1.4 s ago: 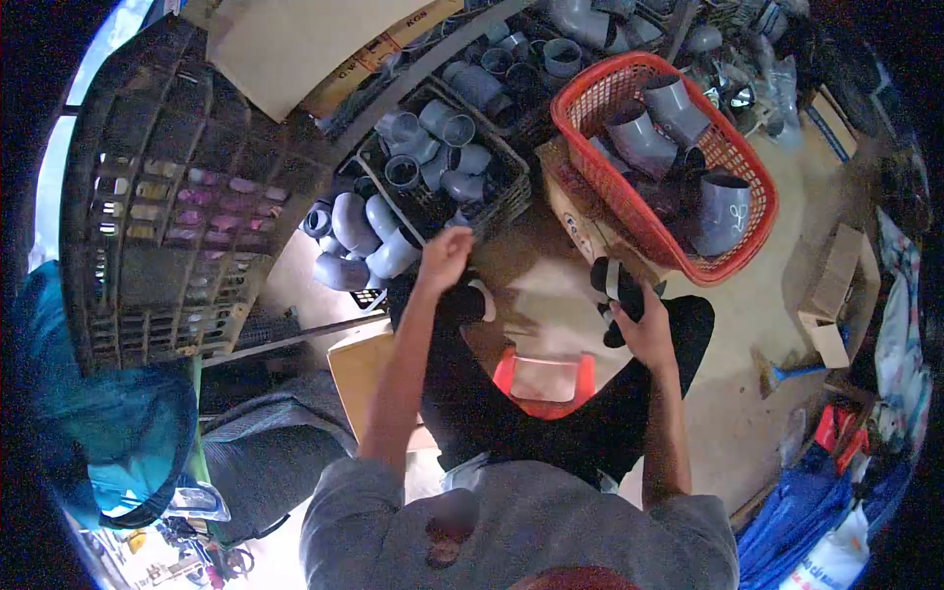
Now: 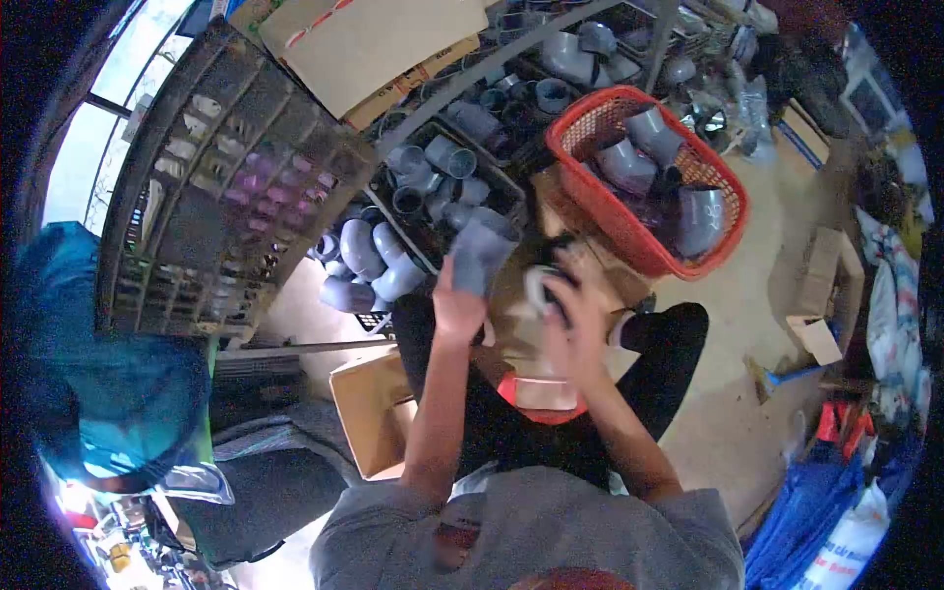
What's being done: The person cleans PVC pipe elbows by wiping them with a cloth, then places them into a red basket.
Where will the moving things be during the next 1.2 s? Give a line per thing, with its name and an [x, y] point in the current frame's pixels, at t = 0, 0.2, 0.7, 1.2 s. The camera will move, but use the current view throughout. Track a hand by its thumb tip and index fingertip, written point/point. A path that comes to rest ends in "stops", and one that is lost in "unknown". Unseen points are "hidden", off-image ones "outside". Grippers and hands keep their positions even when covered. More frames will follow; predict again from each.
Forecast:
gray PVC pipe elbow: [481, 251] [513, 305] [551, 307] [585, 297]
black and white wiping cloth: [552, 289] [525, 287] [587, 330] hidden
left hand: [447, 259]/[472, 246] [490, 296]/[520, 267] [483, 330]/[524, 294] [521, 327]/[555, 315]
right hand: [552, 308]/[549, 277] [524, 306]/[516, 274] [616, 290]/[586, 264] [593, 311]/[606, 285]

